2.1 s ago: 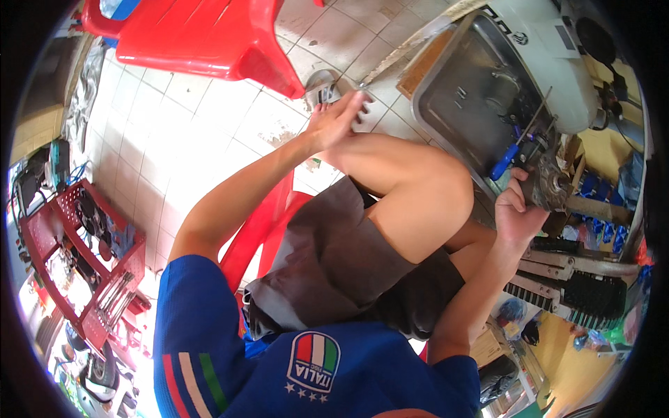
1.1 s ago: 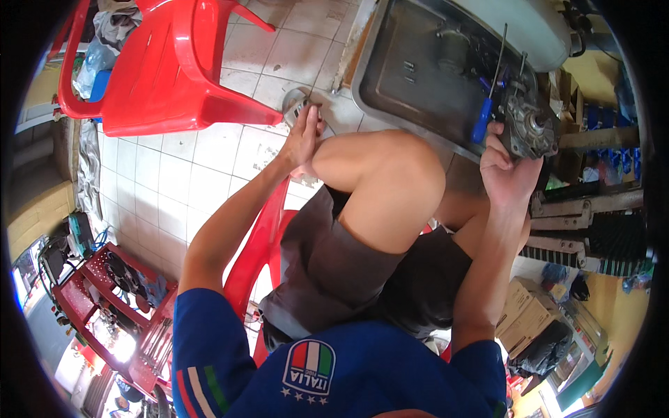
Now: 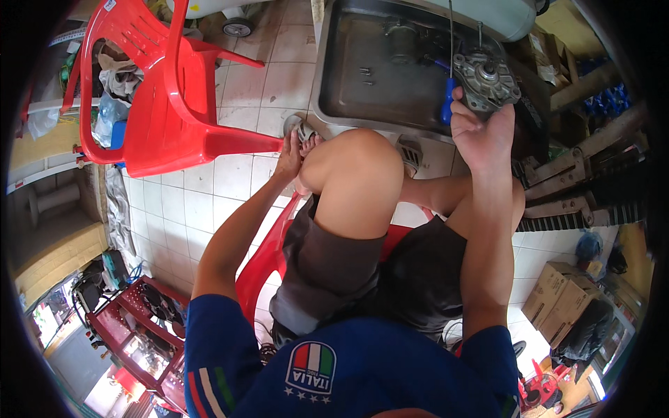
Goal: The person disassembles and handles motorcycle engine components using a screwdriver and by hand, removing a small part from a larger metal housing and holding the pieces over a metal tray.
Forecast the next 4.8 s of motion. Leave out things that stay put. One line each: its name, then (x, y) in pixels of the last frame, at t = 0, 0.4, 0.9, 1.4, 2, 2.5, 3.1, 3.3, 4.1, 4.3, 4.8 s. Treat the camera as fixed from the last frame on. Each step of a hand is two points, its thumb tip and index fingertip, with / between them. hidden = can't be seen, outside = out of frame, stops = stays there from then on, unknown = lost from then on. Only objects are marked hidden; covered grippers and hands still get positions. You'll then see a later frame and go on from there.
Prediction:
metal starter motor assembly: (485, 80) (477, 75) (444, 65) (404, 74) (334, 35) (275, 32) (331, 52) (334, 47) (332, 52) (338, 54) (343, 57)
left hand: (292, 129)/(297, 128) (289, 127)/(294, 128) (264, 42)/(271, 50) (430, 78)/(392, 51) (348, 21)/(326, 9) (270, 12)/(276, 7) (331, 33)/(332, 16) (337, 26)/(339, 16) (335, 37)/(330, 16) (340, 38)/(335, 17) (347, 41)/(340, 18)
right hand: (493, 87)/(468, 78) (487, 79)/(472, 76) (470, 68)/(454, 64) (462, 68)/(420, 64) (503, 124)/(488, 143) (448, 167)/(437, 170) (453, 161)/(443, 157) (444, 170)/(435, 164) (465, 170)/(459, 162) (452, 174)/(448, 164) (455, 171)/(447, 166)

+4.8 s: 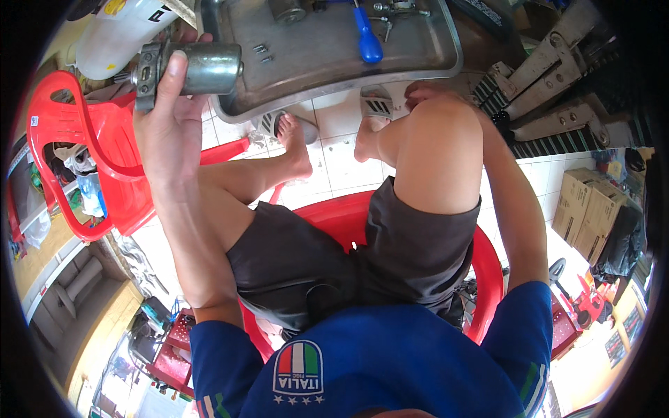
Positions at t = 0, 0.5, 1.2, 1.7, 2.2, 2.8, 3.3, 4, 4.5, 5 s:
metal starter motor assembly: (190, 69) (195, 71) (193, 69) (197, 68) (206, 72) (214, 66) (216, 67) (188, 76) (208, 62) (208, 63)
left hand: (174, 58)/(171, 34) (180, 58)/(178, 34) (179, 57)/(177, 34) (184, 57)/(184, 33) (196, 60)/(191, 33) (206, 56)/(200, 31) (210, 56)/(199, 31) (171, 63)/(183, 42) (193, 49)/(203, 33) (193, 51)/(203, 34)
right hand: (414, 107)/(405, 104) (413, 91)/(404, 96) (417, 98)/(408, 98) (409, 95)/(404, 93) (417, 92)/(407, 95) (374, 114)/(366, 114) (369, 121)/(361, 104) (410, 120)/(413, 128) (397, 89)/(379, 109) (410, 94)/(392, 115)

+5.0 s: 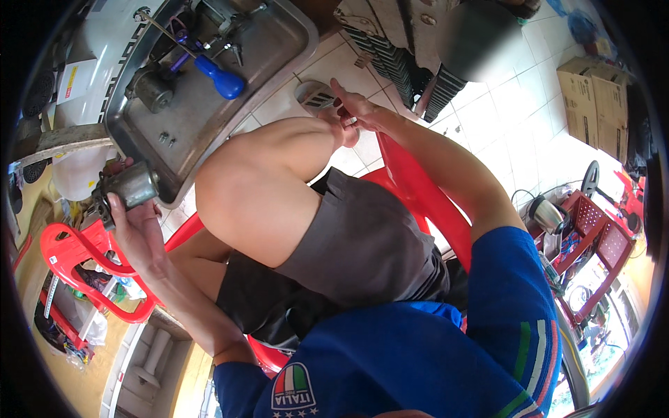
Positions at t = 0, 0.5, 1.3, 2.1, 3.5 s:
metal starter motor assembly: (127, 188) (129, 188) (130, 183) (129, 181) (135, 177)
left hand: (108, 195)/(113, 167) (113, 192)/(115, 165) (113, 188)/(118, 162) (110, 186)/(117, 159) (115, 182)/(122, 154)
right hand: (331, 77)/(331, 105) (332, 68)/(324, 101) (333, 65)/(328, 99) (322, 70)/(322, 102) (326, 113)/(326, 106)

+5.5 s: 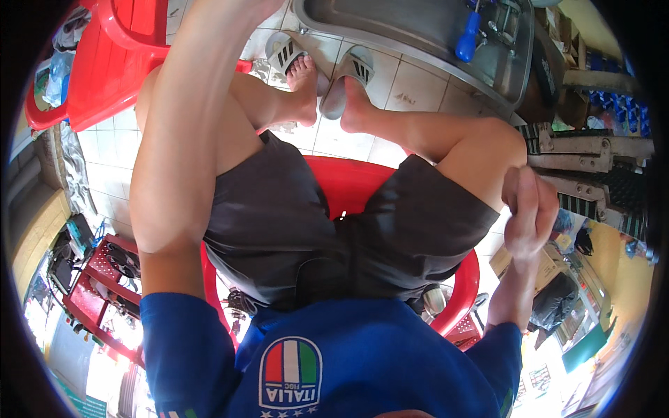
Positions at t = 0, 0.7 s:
right hand: (524, 171)/(517, 202) (374, 86)/(381, 94)

